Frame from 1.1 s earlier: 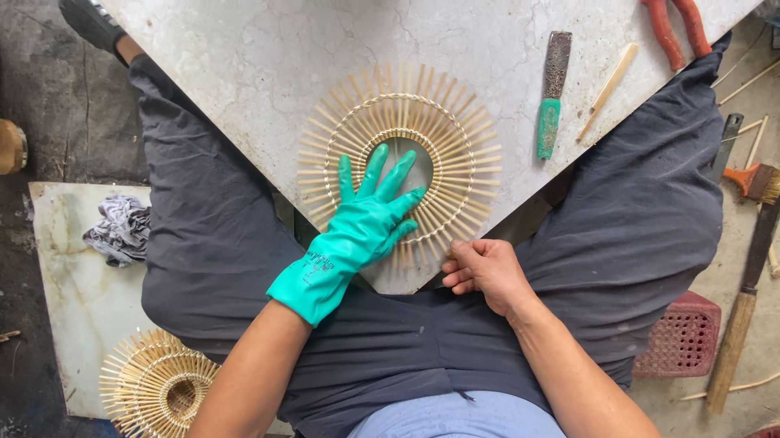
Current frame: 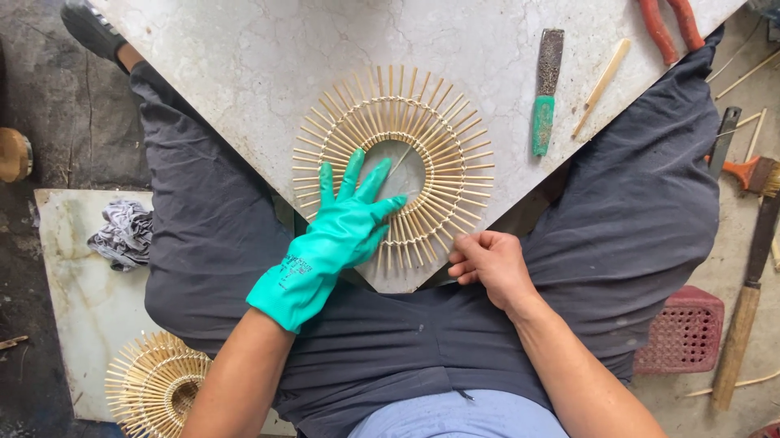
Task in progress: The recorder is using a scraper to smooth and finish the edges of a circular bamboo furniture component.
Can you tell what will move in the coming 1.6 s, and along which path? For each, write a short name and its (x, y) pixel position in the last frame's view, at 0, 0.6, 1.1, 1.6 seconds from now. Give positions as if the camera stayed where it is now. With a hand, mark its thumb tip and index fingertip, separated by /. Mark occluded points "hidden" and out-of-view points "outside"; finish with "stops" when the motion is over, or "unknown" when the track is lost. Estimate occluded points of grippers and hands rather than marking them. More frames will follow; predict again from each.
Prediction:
left hand: (387, 231)/(403, 201) (407, 229)/(417, 196) (408, 225)/(415, 195) (419, 220)/(413, 181)
right hand: (461, 234)/(457, 248) (459, 237)/(456, 251) (463, 228)/(461, 244) (477, 225)/(473, 239)

